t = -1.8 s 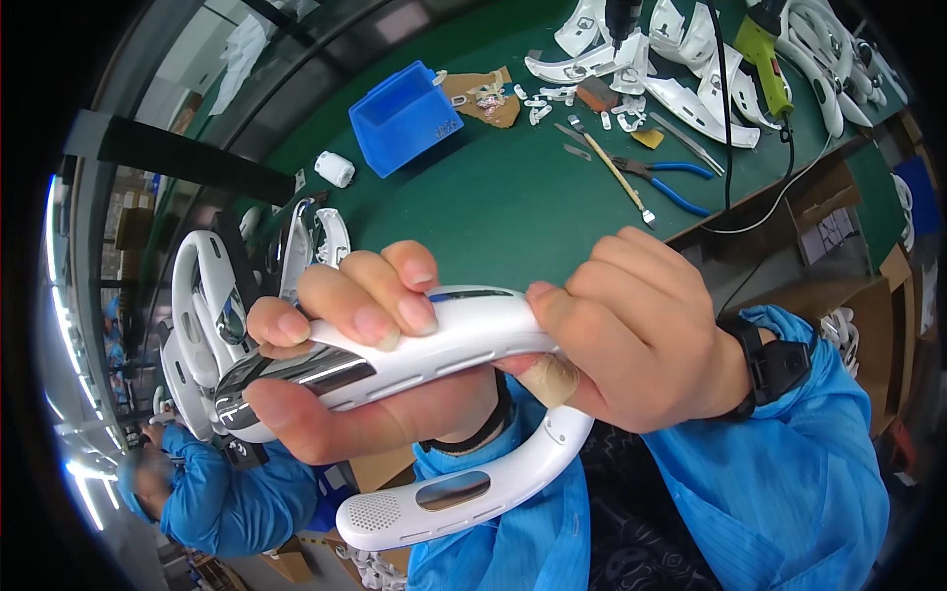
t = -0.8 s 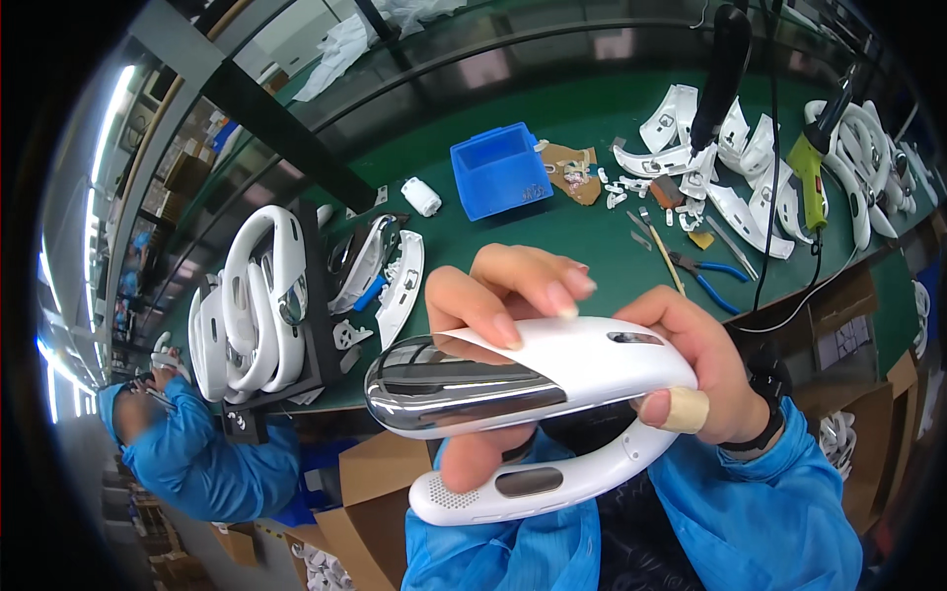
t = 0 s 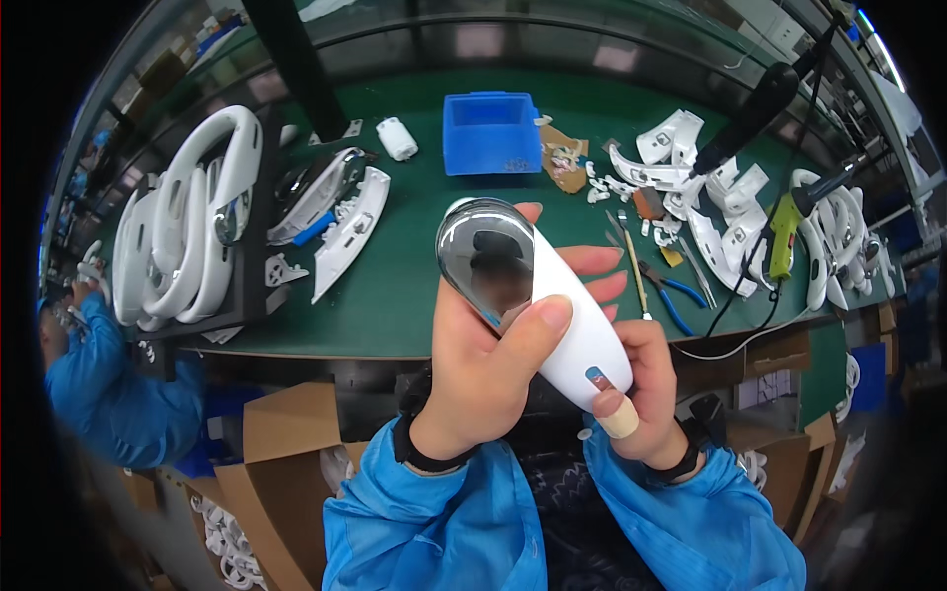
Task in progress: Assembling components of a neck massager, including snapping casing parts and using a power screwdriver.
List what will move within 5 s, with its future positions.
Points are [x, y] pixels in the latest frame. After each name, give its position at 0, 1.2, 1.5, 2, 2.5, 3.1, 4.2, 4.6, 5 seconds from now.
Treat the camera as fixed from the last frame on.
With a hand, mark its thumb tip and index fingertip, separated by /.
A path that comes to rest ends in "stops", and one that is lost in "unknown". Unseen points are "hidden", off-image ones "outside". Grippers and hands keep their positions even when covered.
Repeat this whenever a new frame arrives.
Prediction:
white U-shaped neck massager with chrome ends: [545, 307] [545, 291] [547, 287] [547, 287] [549, 287] [535, 268] [562, 315] [573, 284] [580, 267]
left hand: [565, 293]/[527, 208] [539, 238]/[526, 177] [541, 233]/[528, 174] [543, 234]/[530, 173] [548, 234]/[533, 174] [498, 196]/[504, 153] [529, 248]/[524, 151] [537, 190]/[537, 100] [158, 76]/[185, 63]
right hand: [587, 406]/[604, 337] [587, 364]/[567, 348] [591, 361]/[571, 347] [594, 359]/[575, 353] [594, 357]/[578, 355] [571, 382]/[589, 319] [623, 413]/[633, 316] [587, 397]/[594, 356] [586, 395]/[595, 350]

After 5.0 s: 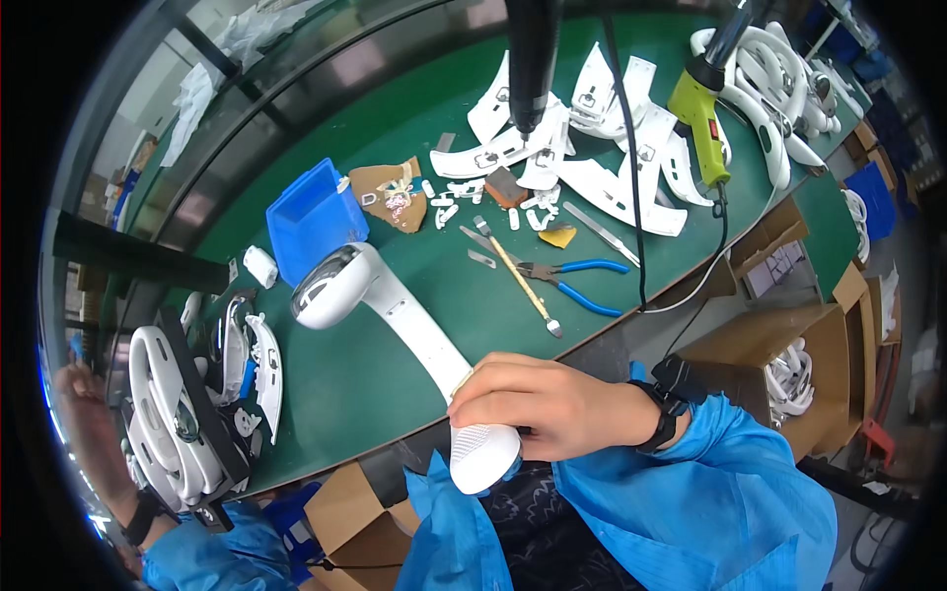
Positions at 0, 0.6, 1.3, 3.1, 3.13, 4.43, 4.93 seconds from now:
white U-shaped neck massager with chrome ends: [422, 337] [419, 326] [413, 328] [416, 318] [416, 319] [416, 344] [406, 345]
black power screwdriver: [533, 56] [533, 56] [533, 56] [533, 56] [533, 56] [428, 269] [433, 276]
left hand: [84, 383]/[90, 357] [336, 213]/[335, 206] [355, 201]/[349, 206] [414, 263]/[406, 253] [415, 264]/[407, 254] [420, 259]/[402, 245] [412, 257]/[393, 239]
right hand: [491, 452]/[459, 425] [505, 427]/[476, 397] [504, 434]/[473, 398] [730, 43]/[702, 33] [712, 31]/[689, 25] [540, 311]/[356, 221] [503, 359]/[377, 258]

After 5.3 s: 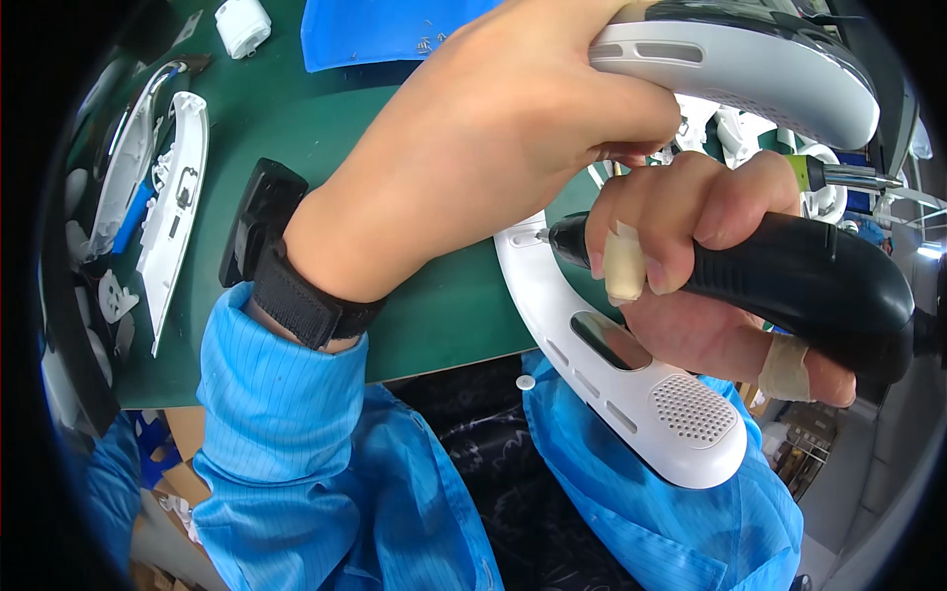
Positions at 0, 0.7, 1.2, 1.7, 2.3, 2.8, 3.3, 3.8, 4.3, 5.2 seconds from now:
white U-shaped neck massager with chrome ends: [530, 269] [546, 249] [556, 247] [566, 257] [550, 255] [546, 276] [537, 289] [535, 299] [545, 259] [661, 420]
black power screwdriver: [762, 269] [807, 248] [880, 293] [895, 303] [853, 289] [787, 272] [763, 293] [761, 291] [854, 252] outside
left hand: [689, 127]/[702, 34] [595, 137]/[636, 114] [612, 180]/[632, 152] [617, 202]/[635, 165] [597, 146]/[680, 136] [631, 149]/[684, 142] [606, 129]/[667, 140] [625, 150]/[672, 150] [566, 117]/[671, 124] [649, 477]/[665, 486]
right hand: [829, 429]/[741, 226] [876, 376]/[786, 168] unknown

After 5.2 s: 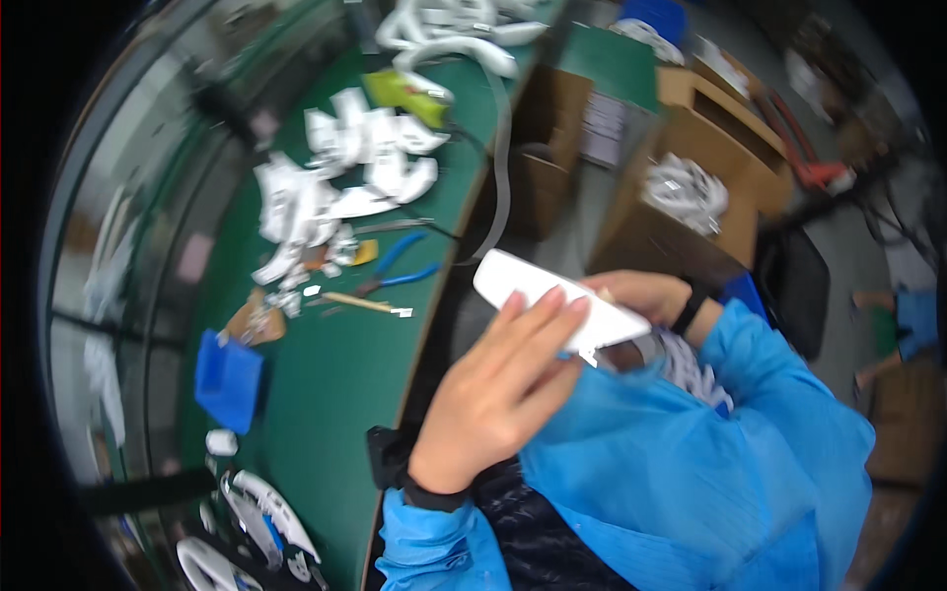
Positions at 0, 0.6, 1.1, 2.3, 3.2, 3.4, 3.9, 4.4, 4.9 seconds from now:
white U-shaped neck massager with chrome ends: [562, 303] [686, 346] [566, 251] [304, 317] [312, 465] [318, 468] stops
left hand: [552, 376]/[572, 365] [416, 375]/[416, 355] [576, 372]/[538, 289] [347, 501]/[278, 421] [381, 452]/[300, 405] [385, 450]/[304, 404] [409, 443]/[323, 430] [395, 460]/[319, 422] [359, 450]/[321, 402]
right hand: [592, 304]/[554, 302] [703, 378]/[698, 381] [669, 287]/[626, 248] [480, 307]/[406, 235] [428, 413]/[390, 373] [432, 420]/[391, 380] [424, 430]/[392, 392] [423, 433]/[379, 394] [420, 418]/[395, 387]

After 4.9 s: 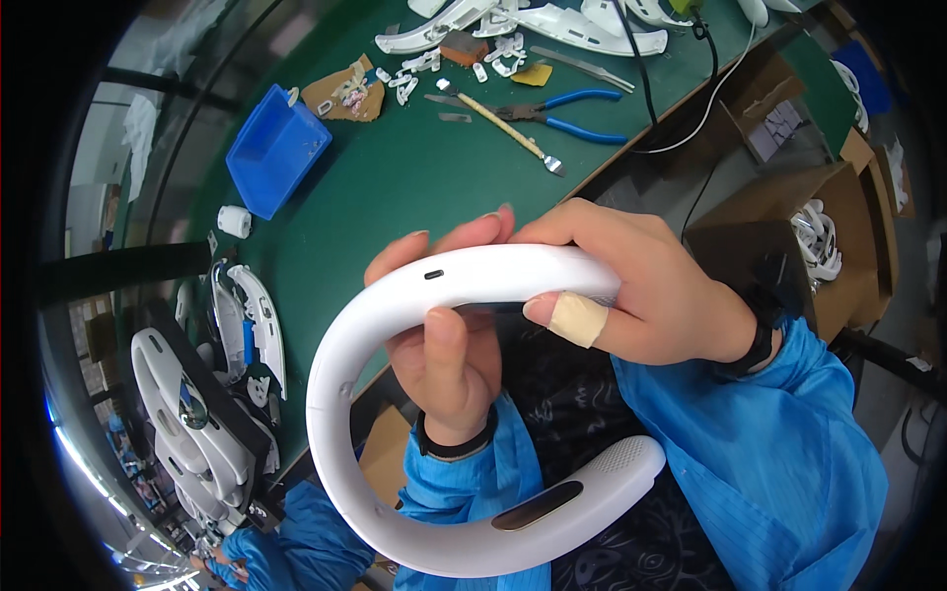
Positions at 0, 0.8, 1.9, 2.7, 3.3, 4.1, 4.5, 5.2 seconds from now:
white U-shaped neck massager with chrome ends: [360, 325] [770, 323] hidden hidden hidden hidden hidden hidden
white U-shaped neck massager: hidden hidden hidden hidden hidden hidden [517, 432] [462, 511]
left hand: [440, 319]/[405, 220] [583, 231]/[585, 197] [428, 295]/[434, 273] [423, 500]/[421, 497] [498, 443]/[498, 444] [498, 448]/[485, 455] [527, 441]/[512, 447] [435, 513]/[446, 507]
right hand: [540, 310]/[530, 252] [757, 337]/[738, 334] [703, 343]/[705, 348] [354, 374]/[321, 373] [310, 407]/[306, 432] [323, 382]/[321, 412] [320, 381]/[316, 412] [319, 420]/[309, 438]

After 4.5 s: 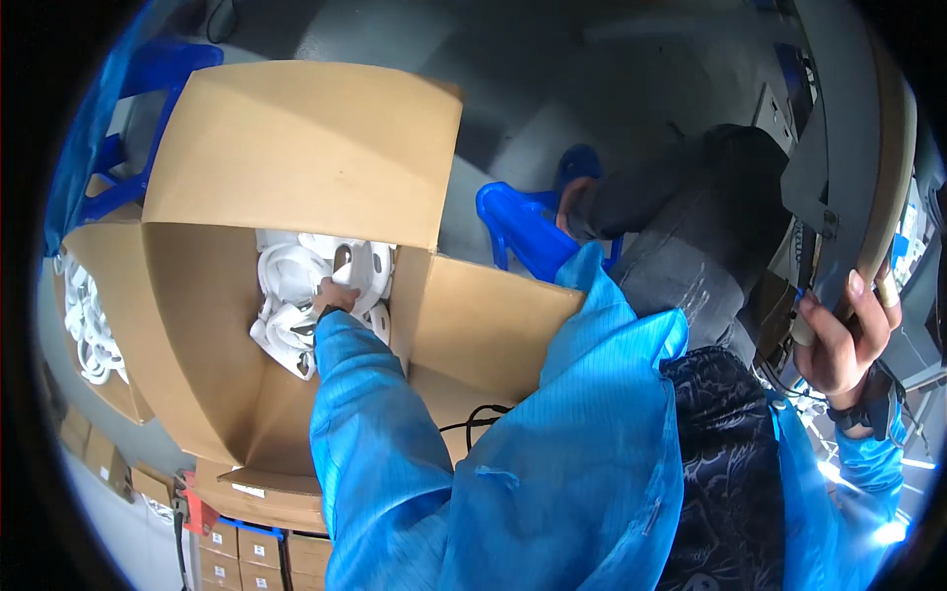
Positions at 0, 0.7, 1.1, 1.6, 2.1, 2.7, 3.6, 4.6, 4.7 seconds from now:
white U-shaped neck massager: [355, 273] [315, 358] outside [784, 557] [852, 436] [853, 356] [852, 385] stops
left hand: [359, 294]/[329, 279] [272, 332]/[282, 327] outside unknown
right hand: [819, 297]/[817, 307] [799, 284]/[809, 291] [749, 538]/[753, 534] [773, 532]/[780, 520] [851, 406]/[886, 422] [837, 369]/[867, 359] [841, 402]/[853, 397] stops

